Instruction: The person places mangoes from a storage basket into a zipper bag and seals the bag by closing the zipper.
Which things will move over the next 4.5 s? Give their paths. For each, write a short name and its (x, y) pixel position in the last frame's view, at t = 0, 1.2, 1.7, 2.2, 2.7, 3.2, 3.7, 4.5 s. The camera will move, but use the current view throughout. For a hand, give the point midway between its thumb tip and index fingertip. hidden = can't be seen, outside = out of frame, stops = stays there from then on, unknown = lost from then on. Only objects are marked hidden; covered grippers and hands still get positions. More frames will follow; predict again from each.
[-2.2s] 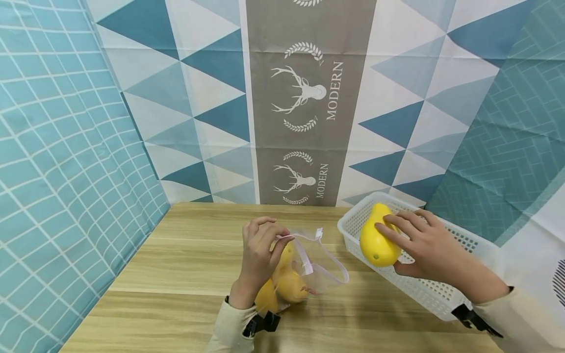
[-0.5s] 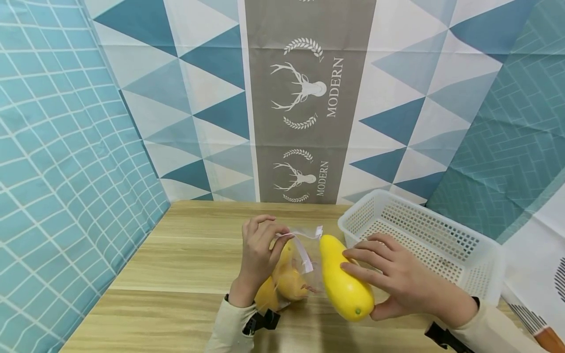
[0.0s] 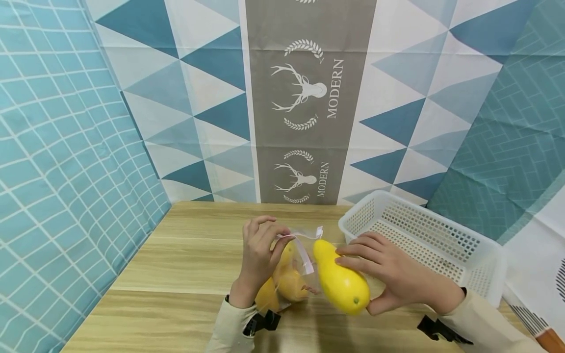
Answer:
yellow mango: (340, 278) (321, 255) (313, 252) (304, 258) (306, 265) stops
right hand: (342, 287) (325, 256) (316, 253) (310, 256) (312, 255) (317, 253) (324, 257) (334, 270)

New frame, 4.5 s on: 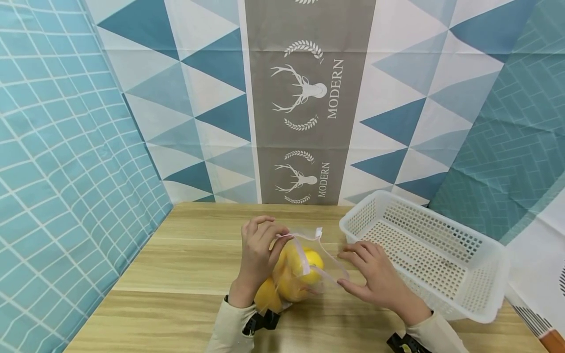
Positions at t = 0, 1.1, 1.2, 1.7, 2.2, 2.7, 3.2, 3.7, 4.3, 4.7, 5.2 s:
yellow mango: (307, 267) (307, 267) (307, 267) (305, 261) (309, 259) (314, 256) (317, 256) (323, 261) stops
clear zipper bag with pink lettering: (298, 273) (297, 273) (297, 273) (296, 269) (300, 267) (304, 266) (307, 267) (309, 268) stops
left hand: (283, 237) (283, 237) (283, 236) (275, 233) (271, 231) (268, 228) (271, 226) (279, 230) (311, 254) (308, 259) (305, 256)
right hand: (334, 270) (334, 277) (334, 275) (335, 257) (339, 242) (339, 231) (340, 231) (341, 234) (339, 234) (339, 236) (341, 238)

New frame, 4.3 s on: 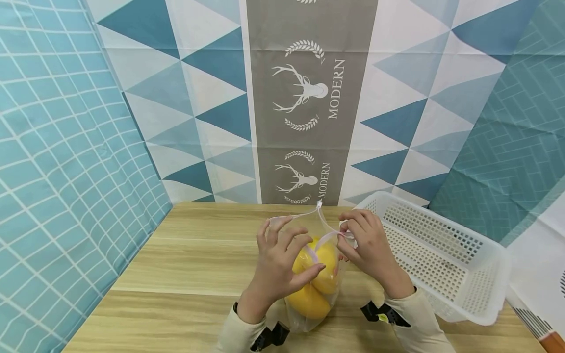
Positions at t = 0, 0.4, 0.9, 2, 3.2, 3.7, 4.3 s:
yellow mango: (325, 260) (325, 260) (325, 260) (325, 260) (325, 260) (325, 260) (316, 268)
left hand: (312, 255) (309, 260) (306, 258) (307, 257) (305, 257) (304, 257) (291, 251)
right hand: (340, 235) (339, 237) (341, 239) (351, 217) (320, 208) (323, 209) (334, 217)

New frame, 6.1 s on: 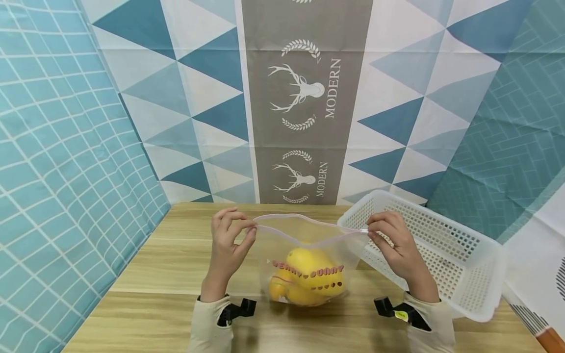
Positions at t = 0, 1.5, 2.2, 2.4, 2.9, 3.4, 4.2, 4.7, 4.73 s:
yellow mango: (313, 270) (314, 264) (328, 275) stops
left hand: (250, 229) (252, 227) (258, 229) (260, 227) (280, 228) (309, 225) (348, 225) (354, 226) (355, 226)
right hand: (366, 237) (362, 225) stops

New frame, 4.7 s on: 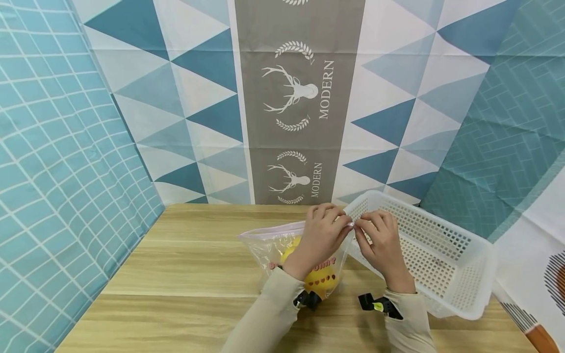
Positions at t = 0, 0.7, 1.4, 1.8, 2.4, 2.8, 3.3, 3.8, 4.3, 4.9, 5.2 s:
left hand: (348, 226) (348, 227) (346, 227) (341, 227) (335, 227) (332, 227) (325, 228) (318, 227) (313, 228) (306, 227) (302, 228)

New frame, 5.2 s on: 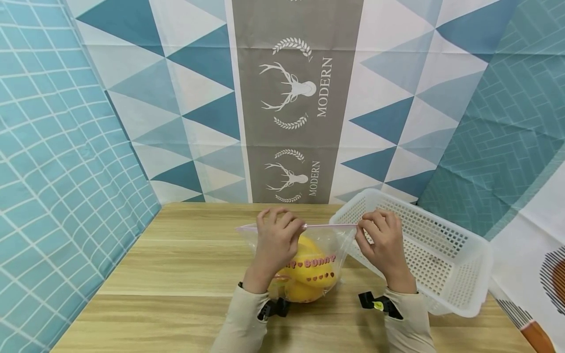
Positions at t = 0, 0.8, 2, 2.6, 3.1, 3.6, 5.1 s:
left hand: (300, 227) (285, 227) (265, 226) (254, 225) (246, 223) stops

